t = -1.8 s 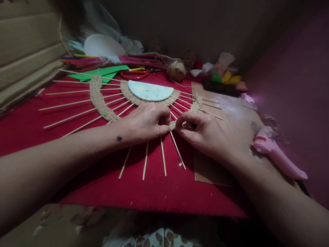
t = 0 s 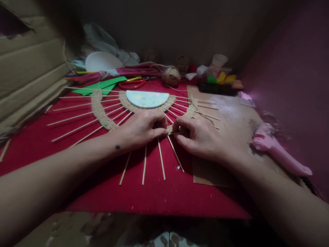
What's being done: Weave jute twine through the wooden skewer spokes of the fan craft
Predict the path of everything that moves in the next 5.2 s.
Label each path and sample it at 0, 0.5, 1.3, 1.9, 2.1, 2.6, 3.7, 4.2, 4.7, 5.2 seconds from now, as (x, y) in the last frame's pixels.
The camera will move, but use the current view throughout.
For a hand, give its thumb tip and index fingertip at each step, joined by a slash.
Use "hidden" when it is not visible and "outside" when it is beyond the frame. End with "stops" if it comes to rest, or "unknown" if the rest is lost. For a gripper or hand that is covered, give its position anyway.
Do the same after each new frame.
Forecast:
jute twine strand: (202, 114) (200, 114) (200, 114) (200, 114) (200, 114) (201, 115) (208, 113) (218, 118) (220, 125) (216, 131)
left hand: (167, 131)/(165, 131) (167, 131)/(163, 132) (164, 132)/(166, 133) (166, 132)/(165, 136) (167, 132)/(164, 136) (169, 130)/(163, 134) (171, 132)/(166, 136) (166, 131)/(166, 136) (168, 119)/(174, 118) (172, 115)/(169, 121)
right hand: (180, 135)/(175, 134) (174, 136)/(169, 137) (176, 137)/(170, 140) (175, 137)/(169, 139) (175, 136)/(168, 138) (178, 138)/(168, 139) (192, 131)/(187, 135) (205, 144)/(199, 149) (209, 154)/(201, 151) (214, 159)/(204, 160)

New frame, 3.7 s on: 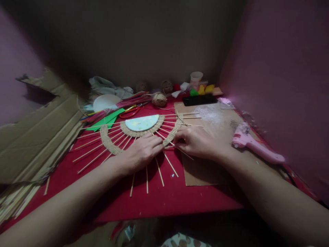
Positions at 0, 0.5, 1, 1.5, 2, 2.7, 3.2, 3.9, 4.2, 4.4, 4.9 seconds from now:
skewer and jute fan craft: (141, 137) (141, 137) (141, 136) (141, 136) (140, 138) (139, 139) (140, 139) (140, 138) (136, 137) stops
jute twine strand: (189, 126) (197, 129) (199, 135) (197, 140) (194, 138) (183, 120) (182, 118) (191, 124) (193, 130) (194, 131) (191, 123)
left hand: (162, 148)/(161, 152) (158, 148)/(160, 152) (160, 137)/(165, 135) (163, 133)/(162, 138) (163, 135)/(162, 140) (156, 138)/(162, 142) (172, 141)/(165, 140) (171, 141)/(172, 133) (168, 138)/(167, 132) stops
right hand: (179, 143)/(177, 147) (191, 152)/(189, 157) (194, 160)/(189, 158) (198, 163)/(193, 166) (202, 145)/(199, 146) (190, 116)/(183, 116) (184, 115)/(181, 115) (196, 125)/(195, 127) (205, 136)/(204, 140) (209, 137)/(205, 140) (202, 124)/(202, 130)

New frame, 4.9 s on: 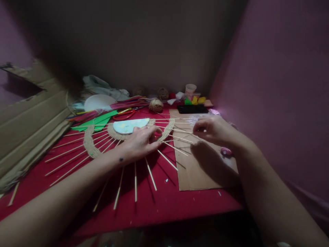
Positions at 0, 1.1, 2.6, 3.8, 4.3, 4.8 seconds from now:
skewer and jute fan craft: (130, 139) (130, 139) (130, 142) (125, 141) (122, 134) (127, 139)
jute twine strand: (186, 130) (184, 127) (185, 121) (180, 118) (175, 120) (181, 124)
left hand: (163, 142)/(161, 137) (163, 141)/(158, 137) (161, 147)/(159, 142) (161, 143)/(160, 137) (157, 134)/(155, 129) (161, 142)/(160, 137)
right hand: (196, 131)/(195, 136) (193, 129)/(190, 130) (191, 117)/(188, 119) (182, 118)/(182, 119) (169, 125)/(164, 121) (187, 124)/(184, 122)

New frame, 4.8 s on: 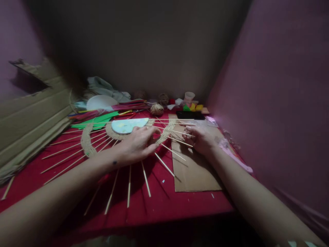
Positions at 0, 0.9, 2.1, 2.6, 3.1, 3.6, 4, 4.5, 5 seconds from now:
skewer and jute fan craft: (129, 139) (135, 139) (132, 135) (133, 134) (132, 136) (132, 133) (131, 134) (133, 138) (131, 141)
jute twine strand: (180, 128) (180, 130) hidden (179, 127) (181, 128) (179, 128) (171, 129) (168, 134) (166, 141)
left hand: (161, 144)/(160, 139) (179, 125)/(178, 126) (176, 115)/(177, 117) (176, 113)/(176, 115) (175, 117)/(175, 118) (175, 112)/(175, 113) (176, 112)/(176, 115) (160, 129)/(162, 129) (163, 145)/(163, 146)
right hand: (185, 128)/(183, 127) (183, 126)/(185, 135) unknown

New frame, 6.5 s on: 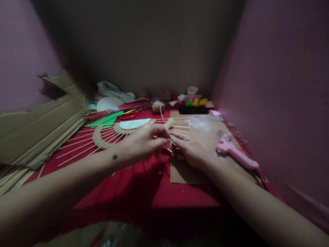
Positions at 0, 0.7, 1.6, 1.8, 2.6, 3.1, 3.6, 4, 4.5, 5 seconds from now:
skewer and jute fan craft: (135, 134) (133, 132) (128, 131) (129, 132) (129, 134) (129, 137) stops
jute twine strand: (168, 132) (170, 127) (184, 126) (185, 128) (194, 117) (179, 116) (163, 92) (170, 116) (173, 132) (175, 133)
left hand: (170, 141)/(171, 140) (167, 134)/(166, 135) (160, 130)/(155, 135) (161, 132)/(155, 137) (162, 136)/(157, 139) (161, 139)/(159, 143) stops
right hand: (167, 136)/(161, 132) (169, 137)/(168, 138) (197, 136)/(200, 141) (200, 135)/(206, 141) (200, 103)/(202, 110) (184, 103)/(184, 106) (162, 80)/(155, 79) (176, 119)/(173, 123) (177, 143)/(173, 148) (179, 147)/(178, 153)

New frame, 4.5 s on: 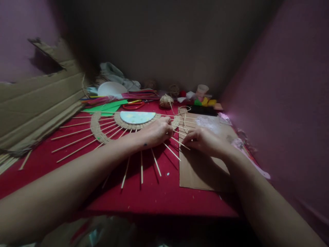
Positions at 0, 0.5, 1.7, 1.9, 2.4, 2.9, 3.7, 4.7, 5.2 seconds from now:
jute twine strand: (184, 130) (188, 132) (181, 122) (183, 121) (184, 119) (183, 119) (181, 119) stops
left hand: (169, 135)/(168, 139) (169, 136)/(167, 140) (150, 127)/(150, 133) (149, 127)/(149, 133) stops
right hand: (187, 143)/(182, 147) (191, 148)/(189, 154) (184, 127)/(186, 131) (186, 126)/(189, 129) (190, 121)/(192, 127) (191, 118)/(193, 126) (189, 128)/(192, 126) (194, 132)/(194, 126) (190, 129)/(193, 127)

